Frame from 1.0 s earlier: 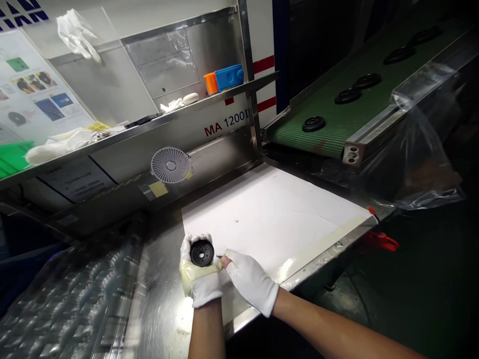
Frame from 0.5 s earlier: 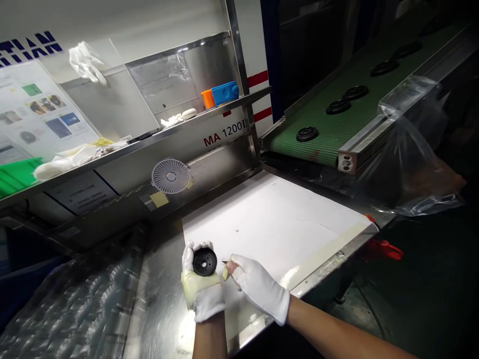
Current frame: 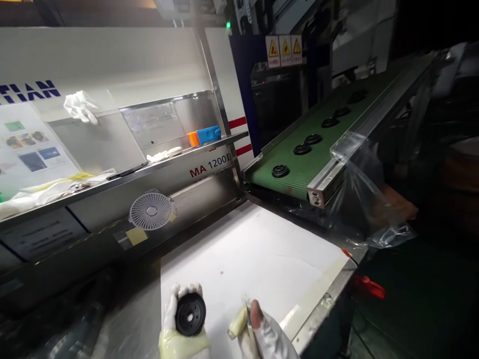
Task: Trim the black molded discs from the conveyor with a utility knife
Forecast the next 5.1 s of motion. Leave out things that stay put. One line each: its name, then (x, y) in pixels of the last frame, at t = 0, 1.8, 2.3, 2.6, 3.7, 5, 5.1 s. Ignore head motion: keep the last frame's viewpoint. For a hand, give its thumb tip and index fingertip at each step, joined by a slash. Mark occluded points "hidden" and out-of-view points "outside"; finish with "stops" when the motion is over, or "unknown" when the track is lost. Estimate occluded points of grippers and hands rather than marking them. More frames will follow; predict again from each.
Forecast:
black molded disc: (190, 314) outside stops
black molded disc: (281, 171) (264, 244) outside (155, 343) (182, 315) (170, 323) (171, 323)
utility knife: (250, 317) (253, 212) (181, 335) (183, 311) (203, 300) (194, 314) (195, 314)
right hand: (249, 295)/(237, 331) (256, 230)/(260, 228) (185, 340)/(192, 343) (186, 310)/(191, 323) (202, 299)/(208, 310) (194, 317)/(197, 329) (195, 314)/(199, 325)

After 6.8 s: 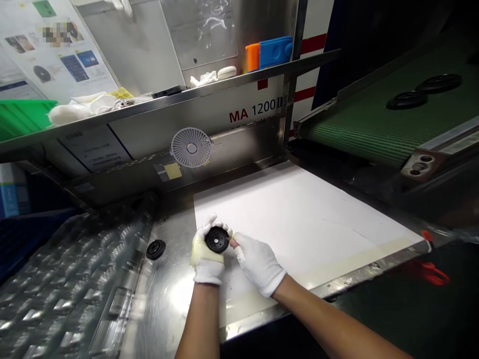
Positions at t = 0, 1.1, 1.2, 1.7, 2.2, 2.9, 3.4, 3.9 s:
utility knife: (231, 239) (227, 243) (230, 241) (228, 247) (231, 247) (232, 244) (232, 247) (232, 251)
right hand: (232, 242)/(232, 247) (229, 245)/(229, 249) (231, 243)/(231, 248) (228, 249)/(230, 254) (232, 250)/(231, 252) (233, 248)/(235, 255) (233, 249)/(233, 253) (234, 251)/(235, 258)

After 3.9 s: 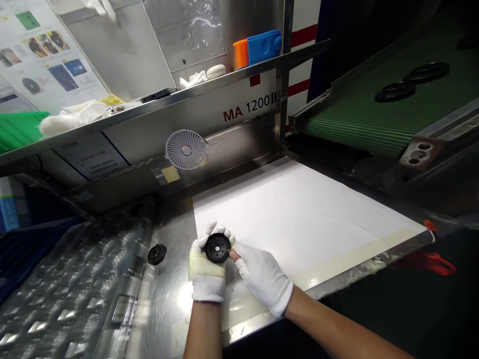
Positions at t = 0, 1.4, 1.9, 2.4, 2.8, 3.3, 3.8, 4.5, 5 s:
black molded disc: (218, 248) (248, 258) (240, 255) (231, 268) (231, 268) (223, 275) stops
utility knife: (231, 252) hidden (330, 272) (283, 265) (282, 262) (276, 272) (272, 269) (272, 269) (269, 261)
left hand: (209, 234)/(213, 223) (234, 229)/(242, 222) (228, 231)/(230, 229) (220, 241)/(222, 241) (219, 247)/(224, 241) (211, 251)/(210, 246) (212, 254)/(210, 249) (211, 256)/(211, 247) (209, 251)/(211, 243)

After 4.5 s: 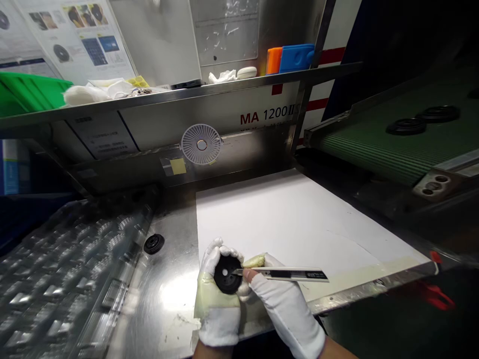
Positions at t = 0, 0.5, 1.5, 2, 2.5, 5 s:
black molded disc: (228, 274) (227, 272) (242, 281) (240, 283) (250, 304) (158, 232)
black molded disc: (406, 127) (406, 127) (406, 127) (406, 127) (406, 127) (228, 259)
utility knife: (282, 274) (279, 266) (301, 274) (301, 275) (291, 258) (246, 242)
left hand: (218, 251)/(217, 243) (217, 247)/(218, 239) (246, 271)/(238, 265) (245, 277)/(238, 267) (255, 292)/(257, 283) (219, 247)/(224, 238)
right hand: (243, 267)/(244, 277) (247, 262)/(246, 276) (267, 265)/(269, 275) (269, 274)/(272, 284) (268, 269)/(270, 287) (247, 245)/(246, 255)

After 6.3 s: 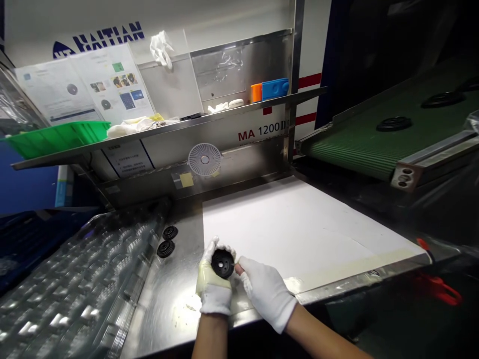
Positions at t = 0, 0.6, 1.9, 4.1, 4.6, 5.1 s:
black molded disc: (222, 263) (225, 257) (218, 261) hidden hidden (232, 247)
utility knife: (237, 265) (238, 263) (228, 273) hidden hidden hidden
left hand: (217, 244)/(215, 243) (217, 238)/(217, 238) (211, 245)/(207, 235) unknown
right hand: (240, 265)/(240, 273) (240, 263)/(240, 270) (231, 273)/(232, 282) unknown

